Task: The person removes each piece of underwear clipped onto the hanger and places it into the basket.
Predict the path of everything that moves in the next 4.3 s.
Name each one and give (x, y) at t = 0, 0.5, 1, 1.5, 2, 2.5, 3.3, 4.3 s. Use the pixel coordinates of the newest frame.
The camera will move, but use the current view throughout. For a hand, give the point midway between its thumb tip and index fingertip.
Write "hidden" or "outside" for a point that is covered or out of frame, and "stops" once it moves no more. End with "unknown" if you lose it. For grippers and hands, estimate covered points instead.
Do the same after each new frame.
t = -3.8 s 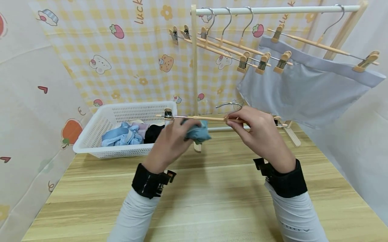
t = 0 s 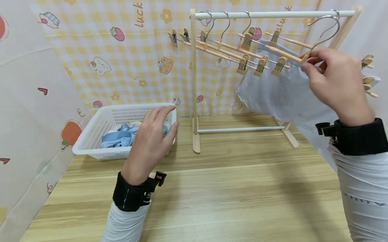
wooden clip hanger: (304, 61) (308, 50) (292, 51) (285, 43) (274, 42) (268, 48) (263, 49) (263, 49)
light gray underwear: (291, 91) (291, 91) (291, 91) (291, 91) (291, 91) (291, 91) (291, 91) (301, 92)
right hand: (304, 60) (310, 50) (293, 52) (286, 45) (274, 44) (268, 50) (275, 40) (325, 43)

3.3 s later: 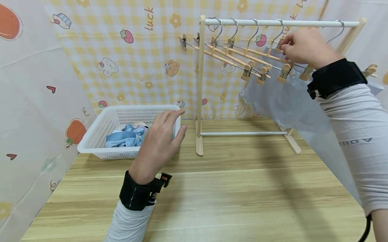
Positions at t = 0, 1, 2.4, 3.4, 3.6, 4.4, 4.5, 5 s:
wooden clip hanger: (321, 55) (326, 56) (330, 54) (313, 96) (307, 103) (285, 122) (279, 124) (255, 132)
light gray underwear: (291, 96) (307, 98) (311, 102) (292, 126) (290, 130) (281, 151) (278, 151) (253, 154)
right hand: (282, 47) (330, 52) (328, 55) (311, 98) (305, 105) (282, 125) (278, 128) (252, 136)

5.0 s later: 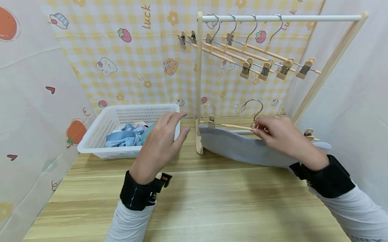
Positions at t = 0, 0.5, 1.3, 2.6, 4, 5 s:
wooden clip hanger: (253, 128) (233, 127) (221, 131) (223, 125) (224, 126) (220, 129)
light gray underwear: (252, 149) (231, 156) (218, 159) (211, 156) (232, 175) (231, 175)
left hand: (187, 121) (187, 122) (179, 134) (177, 129) (179, 127) (200, 132)
right hand: (251, 132) (233, 133) (219, 135) (223, 127) (223, 129) (219, 132)

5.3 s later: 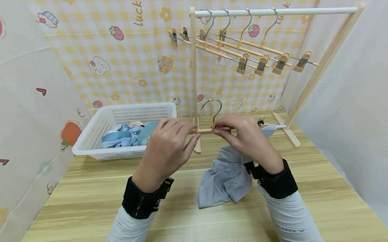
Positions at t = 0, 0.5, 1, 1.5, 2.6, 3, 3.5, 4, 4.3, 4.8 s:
wooden clip hanger: (213, 129) (210, 130) (206, 132) (206, 133) (189, 123) stops
light gray underwear: (226, 175) (227, 176) (226, 177) (227, 177) (227, 167) (225, 167) (226, 167) (226, 168) (229, 181) (229, 181)
left hand: (196, 132) (198, 134) (201, 135) (200, 135) (185, 124) stops
right hand: (212, 131) (208, 133) (205, 135) (205, 135) (242, 108) stops

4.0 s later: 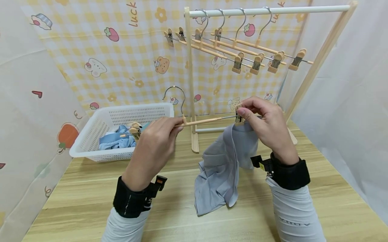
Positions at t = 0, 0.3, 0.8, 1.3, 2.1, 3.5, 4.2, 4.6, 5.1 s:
wooden clip hanger: (184, 123) (186, 124) (184, 123) (184, 122) (194, 129) (201, 130) (215, 121) stops
light gray underwear: (221, 167) (225, 180) stops
left hand: (181, 125) (183, 126) (180, 125) (180, 125) (190, 131) (196, 133) (222, 156) (229, 167) (229, 173)
right hand: (236, 110) (239, 110) (237, 109) (236, 105) (215, 117) (200, 132) (213, 123) stops

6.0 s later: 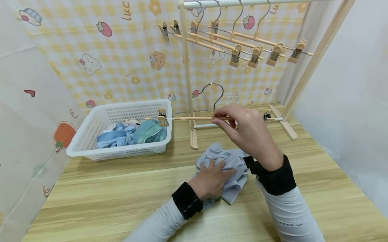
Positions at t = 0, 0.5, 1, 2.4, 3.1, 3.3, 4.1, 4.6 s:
wooden clip hanger: (213, 118) (214, 118) (215, 117) (221, 113) (220, 113) (221, 113) (227, 110) (235, 107)
light gray underwear: (224, 173) (221, 183) (222, 183) (133, 111) (137, 130) stops
left hand: (227, 180) (222, 181) (220, 175) (116, 109) (117, 105) (120, 104) (166, 114) (184, 131)
right hand: (212, 120) (212, 120) (214, 119) (219, 116) (219, 116) (219, 116) (226, 112) (233, 108)

